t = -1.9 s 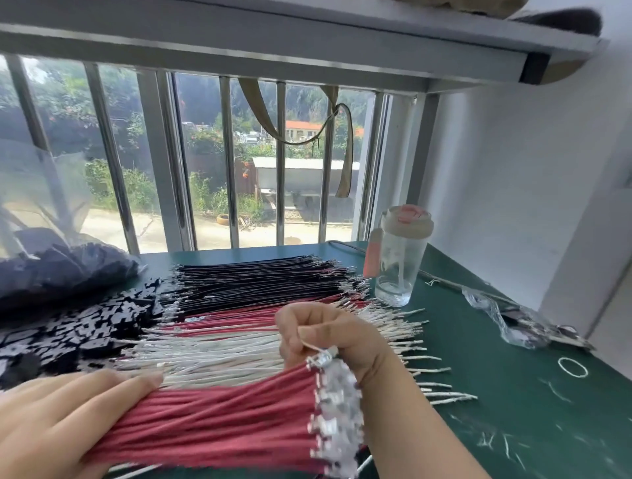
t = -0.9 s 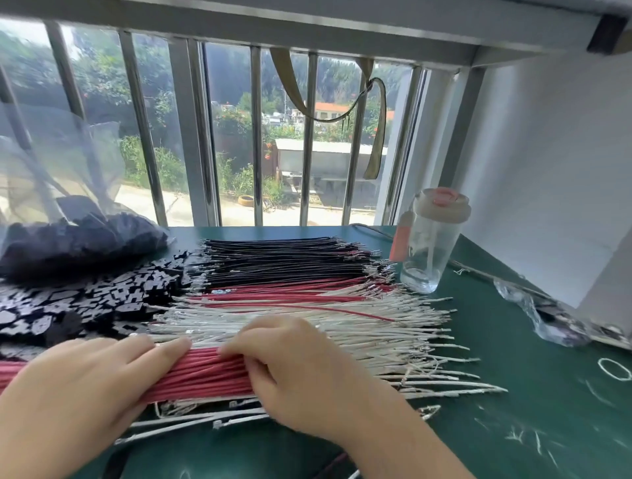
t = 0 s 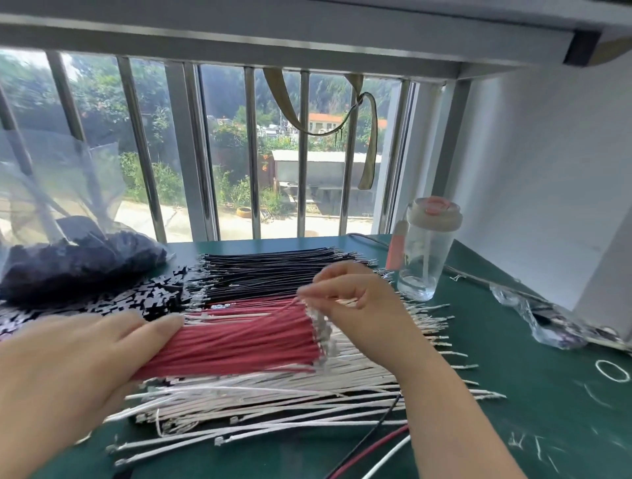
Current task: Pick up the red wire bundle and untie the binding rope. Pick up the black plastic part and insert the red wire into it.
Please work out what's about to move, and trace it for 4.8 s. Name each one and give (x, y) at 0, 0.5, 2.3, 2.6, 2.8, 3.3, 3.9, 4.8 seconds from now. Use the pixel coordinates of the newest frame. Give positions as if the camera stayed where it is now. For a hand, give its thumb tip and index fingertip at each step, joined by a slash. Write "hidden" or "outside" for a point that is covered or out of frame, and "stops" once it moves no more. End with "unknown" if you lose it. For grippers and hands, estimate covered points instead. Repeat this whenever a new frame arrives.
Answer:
red wire bundle: (193, 351) (289, 268) (283, 302) stops
black plastic connector: hidden hidden hidden hidden (97, 368) (101, 367) (155, 389) (173, 411)
white wire: hidden hidden hidden hidden hidden (326, 409) (343, 414) (336, 406)
left hand: (135, 381)/(187, 312) (302, 287)/(294, 256) unknown
right hand: (307, 298)/(297, 288) (404, 269)/(397, 257) unknown

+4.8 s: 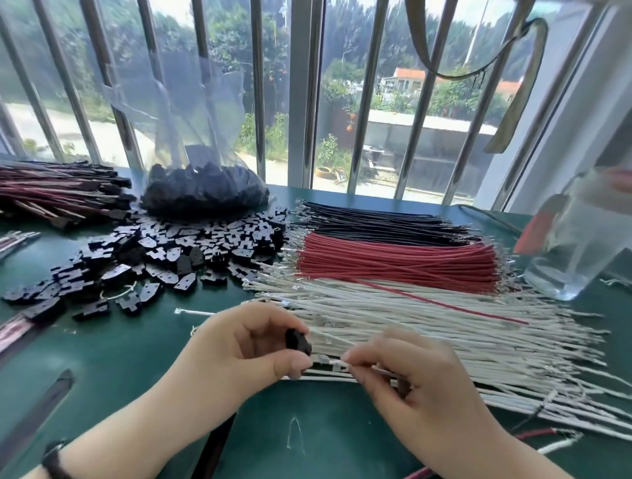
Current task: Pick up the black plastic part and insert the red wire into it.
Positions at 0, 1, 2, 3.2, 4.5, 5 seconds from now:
black plastic connector: (298, 342) (303, 349) (316, 365) (328, 368) (271, 311) (275, 324)
white wire: (479, 392) (482, 393) (487, 395) (490, 385) (396, 331) (405, 345)
red wire: hidden hidden hidden hidden (403, 260) (503, 200)
left hand: (307, 371)/(311, 332) (302, 348)/(329, 305) (323, 411)/(322, 360) (335, 399)/(338, 360) (269, 306)/(272, 308) (270, 329)/(271, 326)
right hand: (349, 368)/(340, 363) (352, 365)/(344, 360) (356, 371)/(344, 364) (342, 378)/(371, 401) (325, 257)/(325, 260) (551, 164)/(540, 154)

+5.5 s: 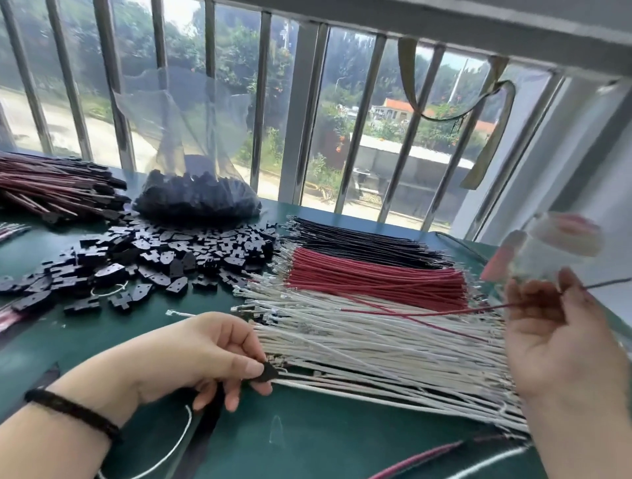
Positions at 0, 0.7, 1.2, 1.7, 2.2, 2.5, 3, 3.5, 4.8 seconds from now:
black plastic connector: (266, 372) (267, 368) (267, 369) (273, 363) (274, 358) (276, 360) (277, 361) (280, 362) (285, 367)
white wire: (395, 395) (398, 395) (394, 395) (369, 384) (375, 381) (379, 384) (380, 386) (383, 388) (393, 399)
red wire: (494, 307) (462, 352) (465, 357) (435, 335) (426, 367) (429, 365) (426, 369) (434, 384) (447, 399)
left hand: (261, 373)/(256, 364) (261, 367)/(259, 364) (262, 374)/(259, 363) (269, 366)/(269, 358) (276, 362)/(272, 363) (277, 367)/(271, 366) (274, 371)/(274, 365) (276, 369)/(276, 363) (284, 373)/(285, 370)
right hand: (568, 293)/(566, 281) (573, 385)/(526, 362) (359, 356)/(362, 351) (339, 346)/(328, 340) (312, 371)/(310, 363) (319, 371)/(314, 365) (324, 367)/(316, 366) (323, 368)/(315, 377) (319, 375)/(315, 377)

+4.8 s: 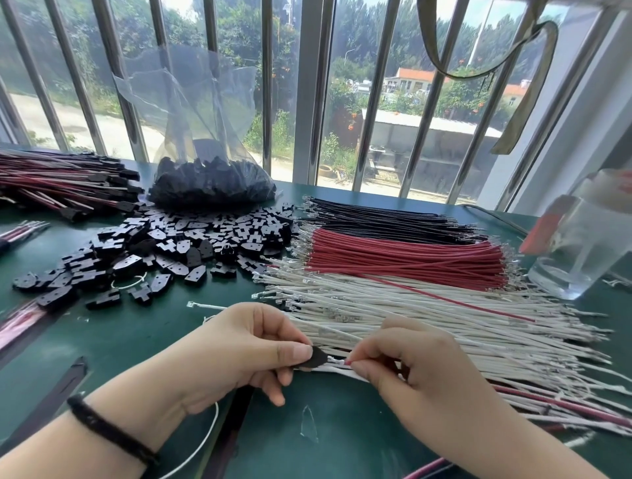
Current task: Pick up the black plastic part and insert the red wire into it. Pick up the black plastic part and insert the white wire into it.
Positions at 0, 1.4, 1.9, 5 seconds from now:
right hand: (349, 364)/(345, 367) (360, 352)/(350, 367) (351, 360)/(341, 372) unknown

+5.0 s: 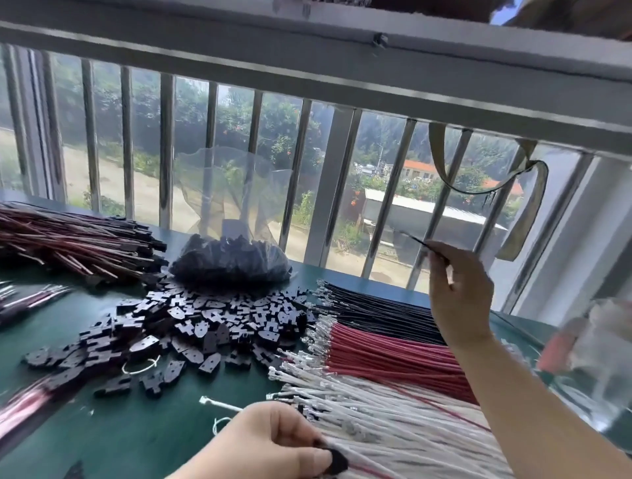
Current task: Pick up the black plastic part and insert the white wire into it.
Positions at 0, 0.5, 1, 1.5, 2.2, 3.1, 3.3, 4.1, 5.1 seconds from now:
black plastic connector: hidden (330, 468) outside outside outside hidden hidden hidden outside
black wire: hidden (559, 339) outside outside outside hidden hidden hidden outside
black plastic connector: hidden hidden hidden hidden hidden hidden hidden (225, 335) outside

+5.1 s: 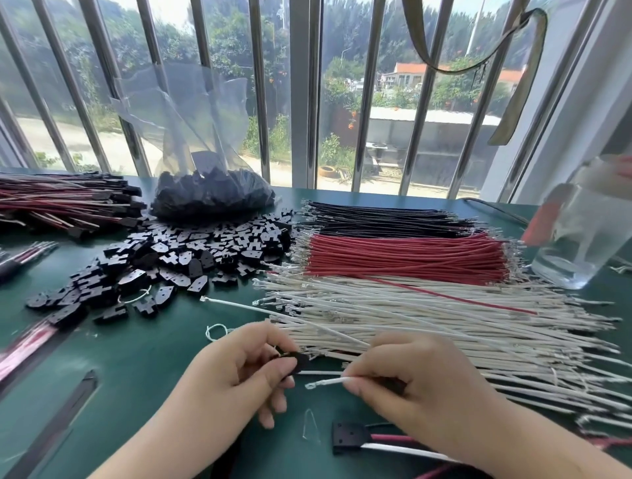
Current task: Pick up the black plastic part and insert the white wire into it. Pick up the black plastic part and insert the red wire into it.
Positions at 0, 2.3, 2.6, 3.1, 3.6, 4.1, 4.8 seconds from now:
black plastic connector: (295, 361) hidden (288, 303) (294, 309) (294, 307) (294, 309) (298, 316)
white wire: (464, 390) hidden (384, 348) (393, 357) (399, 359) (391, 351) (394, 356)
red wire: hidden hidden (418, 261) (416, 272) (424, 281) (429, 277) (516, 153)

